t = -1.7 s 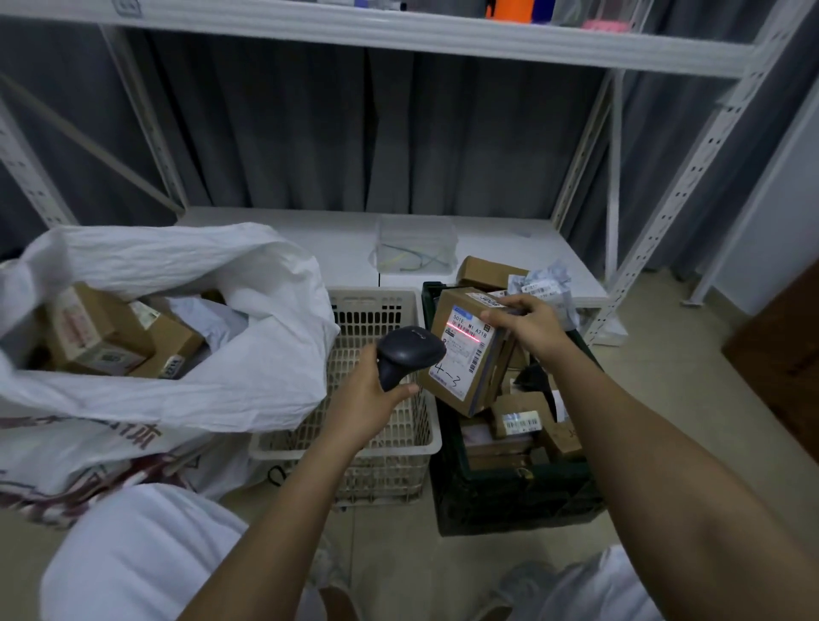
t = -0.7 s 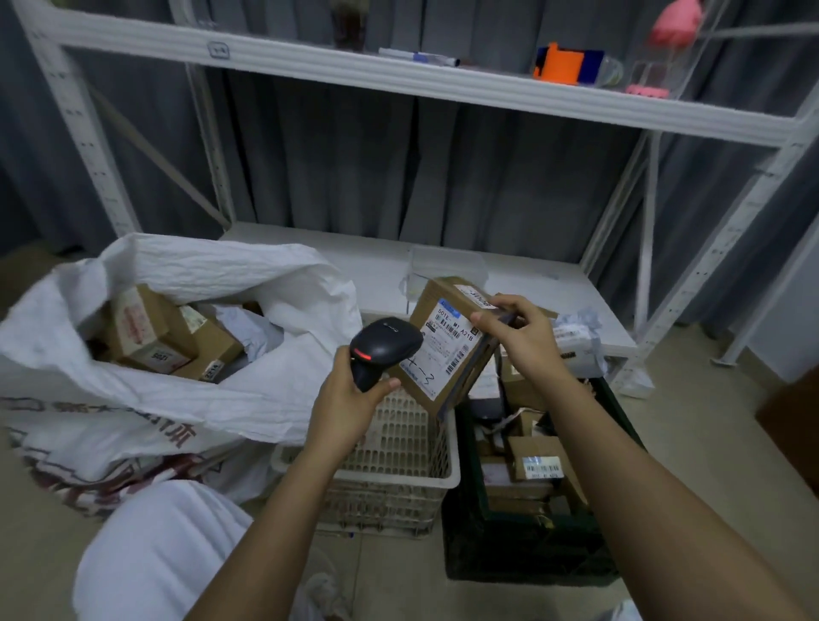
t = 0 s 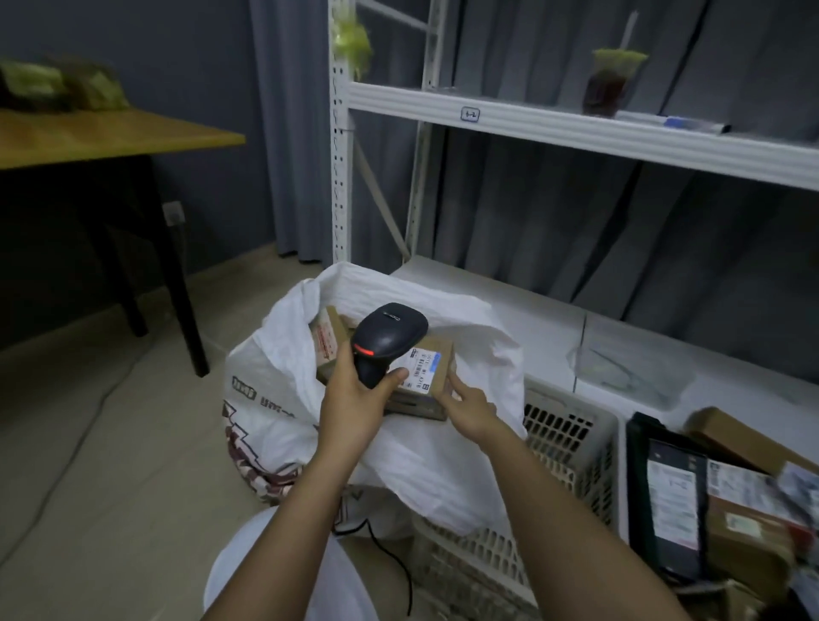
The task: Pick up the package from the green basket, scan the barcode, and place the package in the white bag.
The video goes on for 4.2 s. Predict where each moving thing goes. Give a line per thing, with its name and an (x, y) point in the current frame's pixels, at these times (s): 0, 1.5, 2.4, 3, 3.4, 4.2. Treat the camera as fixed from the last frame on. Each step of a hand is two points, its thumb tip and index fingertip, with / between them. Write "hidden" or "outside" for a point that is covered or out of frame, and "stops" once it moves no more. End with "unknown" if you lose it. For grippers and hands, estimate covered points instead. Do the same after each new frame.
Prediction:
black barcode scanner: (386, 334) (726, 589) outside (699, 585) outside outside
brown box with label marked 4-3: (418, 374) (395, 448) stops
left hand: (406, 370)/(380, 331) outside/(712, 582) outside outside/(687, 583) outside outside
right hand: (432, 383)/(442, 367) outside outside outside outside outside

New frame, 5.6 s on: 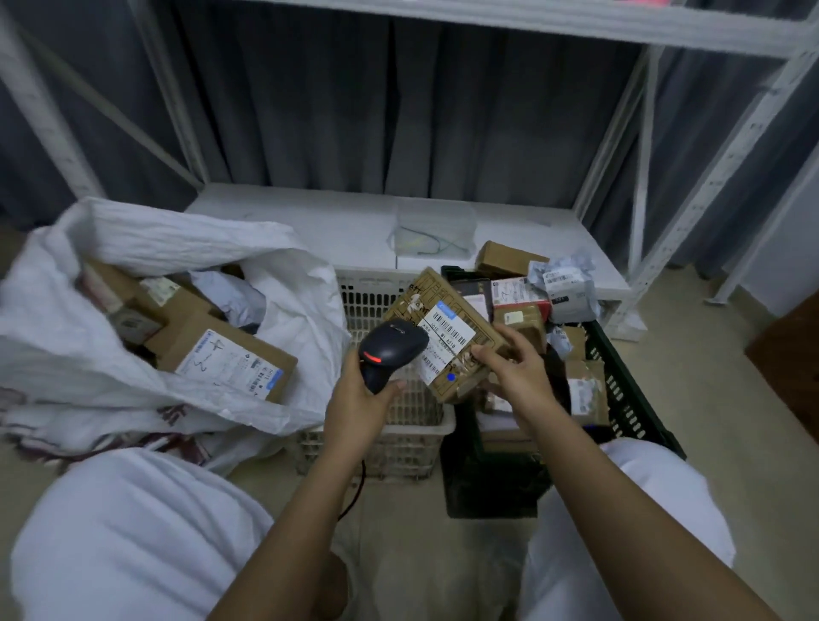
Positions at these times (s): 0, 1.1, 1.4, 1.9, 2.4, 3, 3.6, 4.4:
black barcode scanner: (390, 348) (83, 316) (76, 319) outside outside outside outside (393, 202)
taped brown box with printed pattern: (443, 333) (142, 288) (141, 281) (141, 281) (141, 281) hidden hidden hidden
large white woven bag with red print: (166, 333) (166, 333) (175, 340) (190, 335) (159, 335) (179, 343) (181, 339) (190, 335)
left hand: (405, 380)/(380, 354) (116, 345)/(70, 336) (108, 351)/(69, 341) (56, 324)/outside outside outside outside (396, 243)/(372, 218)
right hand: (475, 349)/(489, 324) (209, 316)/(210, 318) (281, 339)/(313, 320) (245, 256)/(246, 269) (170, 190)/(183, 188) (180, 194)/(199, 198) (162, 208)/(174, 196) (490, 288)/(489, 271)

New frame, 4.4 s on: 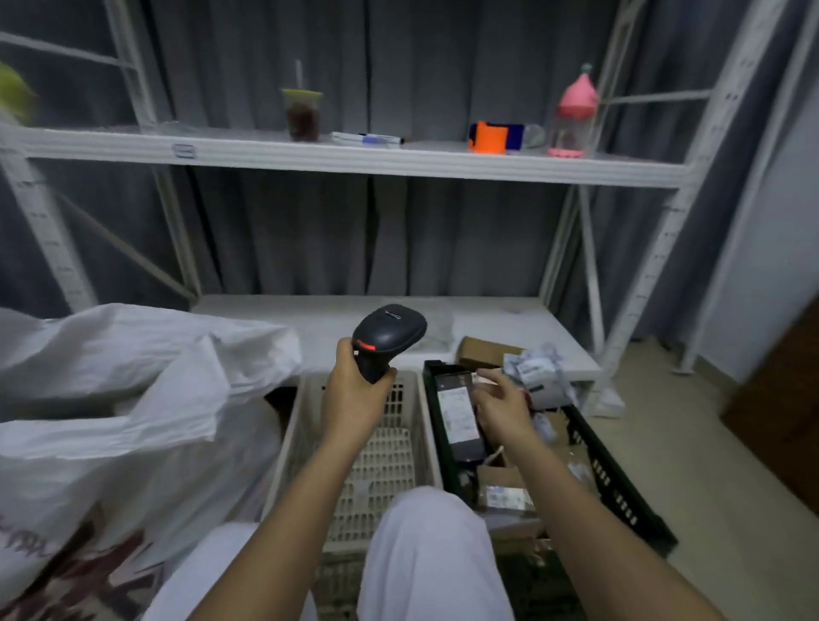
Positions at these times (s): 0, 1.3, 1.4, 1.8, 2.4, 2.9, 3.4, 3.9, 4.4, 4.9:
black barcode scanner: (386, 334) (423, 364) (429, 369) (413, 373) (359, 316) (313, 295) (336, 295) (344, 290) (237, 280) outside
black package with label marked 2-1: (458, 415) (475, 452) (485, 463) (500, 415) (408, 326) (374, 308) (405, 300) (408, 298) (317, 278) (247, 334)
left hand: (391, 368)/(370, 349) (429, 384)/(417, 367) (433, 390)/(421, 371) (424, 397)/(407, 376) (387, 342)/(357, 323) (331, 330)/(300, 300) (350, 329)/(319, 295) (360, 318)/(325, 293) (263, 314)/(219, 293) (41, 366)/outside
right hand: (475, 395)/(472, 379) (469, 429)/(464, 395) (479, 443)/(477, 408) (503, 400)/(525, 361) (425, 376)/(441, 350) (386, 360)/(410, 321) (396, 351)/(425, 317) (399, 347)/(427, 312) (318, 322)/(348, 278) (134, 346)/(155, 308)

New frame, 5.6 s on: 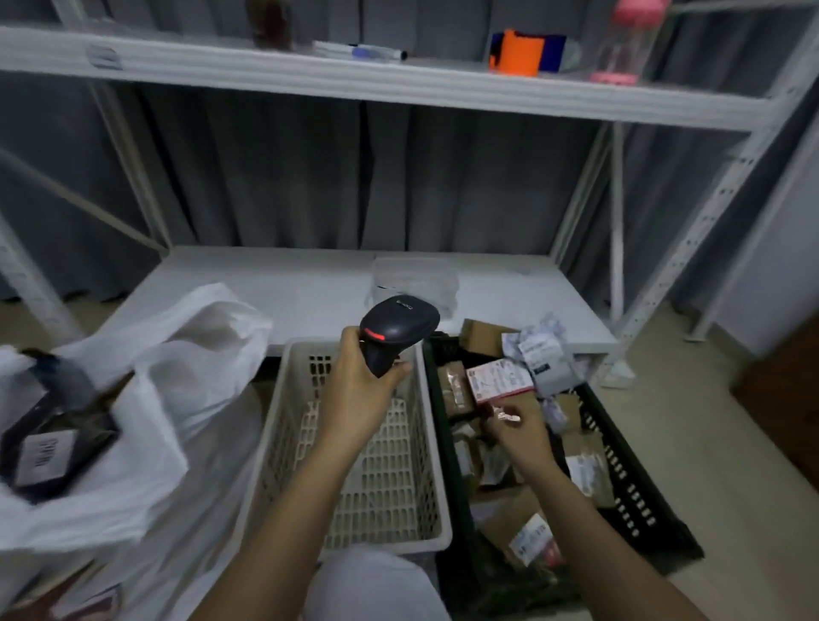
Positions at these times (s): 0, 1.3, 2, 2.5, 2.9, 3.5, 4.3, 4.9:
black barcode scanner: (397, 325) (413, 328) (282, 293) (293, 295) (296, 294) (108, 316) outside outside
small brown box with yellow-cornered label: hidden (488, 370) (366, 364) (391, 302) (380, 298) (199, 338) outside outside
large white woven bag with red print: (128, 461) (128, 461) (128, 461) (128, 461) (128, 461) (128, 461) (128, 461) outside
left hand: (410, 362)/(381, 336) (439, 356)/(407, 328) (317, 332)/(272, 296) (310, 340)/(267, 303) (323, 332)/(268, 301) (154, 364)/(79, 336) outside outside
right hand: (490, 423)/(490, 411) (522, 386)/(554, 352) (411, 377)/(403, 347) (397, 339)/(441, 289) (390, 340)/(432, 286) (280, 357)/(326, 294) (41, 514)/(70, 411) (44, 425)/(122, 370)

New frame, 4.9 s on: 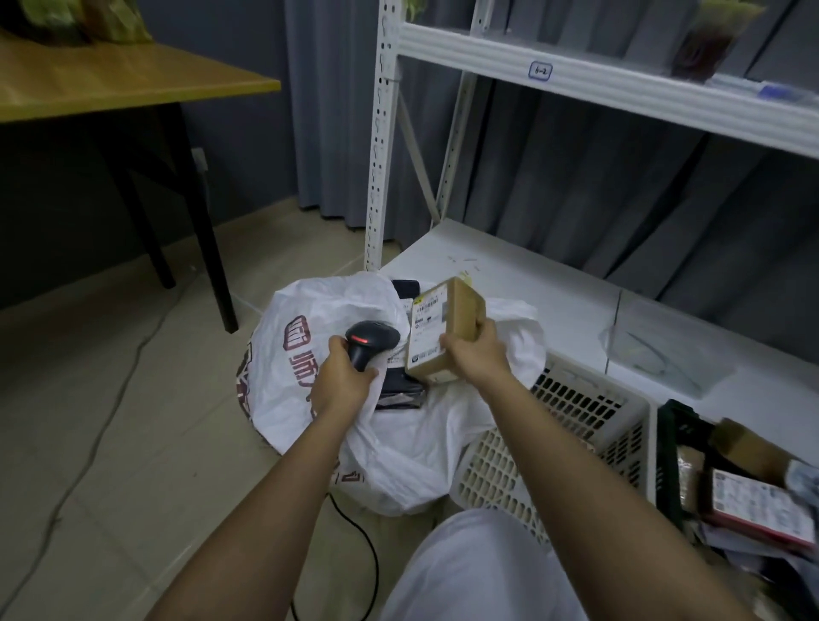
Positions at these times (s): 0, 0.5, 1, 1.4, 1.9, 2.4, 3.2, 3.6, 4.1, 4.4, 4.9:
black barcode scanner: (371, 339) (368, 313) (254, 233) (319, 258) (334, 274) (386, 288) outside (771, 456) (787, 474) outside outside
small brown box with yellow-cornered label: (444, 329) (450, 358) (331, 322) (380, 355) (380, 355) hidden hidden hidden hidden hidden hidden
light grey plastic mailer: (805, 481) (805, 481) (805, 481) (805, 481) (805, 481) (805, 481) (805, 481) (796, 495) outside (811, 539) (778, 481)
large white woven bag with red print: (371, 397) (369, 394) (374, 398) (383, 392) (386, 393) (393, 386) (520, 393) stops
left hand: (375, 366)/(349, 351) (373, 341)/(354, 327) (283, 267)/(244, 242) (342, 288)/(308, 266) (359, 303)/(327, 282) (406, 325)/(372, 301) outside (778, 490)/(758, 451) (787, 507)/(782, 474) outside outside
right hand: (438, 336)/(469, 316) (456, 363)/(479, 344) (327, 359)/(340, 308) (464, 355)/(528, 340) (473, 336)/(479, 343) (543, 342)/(554, 317) outside outside outside outside outside

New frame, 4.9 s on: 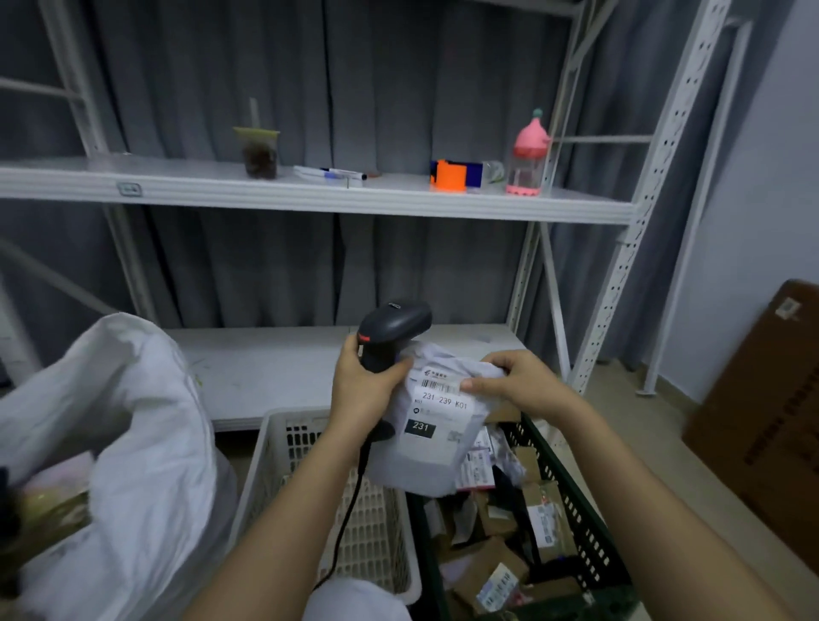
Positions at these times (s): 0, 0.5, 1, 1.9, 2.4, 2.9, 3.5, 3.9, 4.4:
black barcode scanner: (390, 328) (355, 314) (367, 350) (335, 345) outside (38, 390) (381, 386) (391, 419) (392, 420)
light grey plastic mailer: (430, 420) (432, 391) (419, 369) (396, 354) (127, 340) (97, 412) (66, 490) stops
red box with white label: (476, 469) (476, 469) (476, 469) (476, 469) (476, 469) (476, 469) (476, 469) (459, 464) (448, 447)
large white woven bag with red print: (115, 474) (115, 474) (115, 474) (115, 474) (19, 593) (105, 542) stops
left hand: (412, 358)/(386, 331) (375, 341)/(341, 321) (383, 376)/(351, 357) (351, 369)/(316, 349) outside (79, 413)/(18, 409) (395, 406)/(371, 388) (405, 437)/(386, 421) (406, 438)/(387, 424)
right hand: (459, 387)/(469, 385) (456, 331)/(468, 338) (451, 331)/(455, 334) (424, 318)/(430, 324) (155, 294)/(159, 301) (162, 423)/(153, 418) (461, 478)/(457, 471) (459, 474)/(478, 438) (449, 470)/(469, 434)

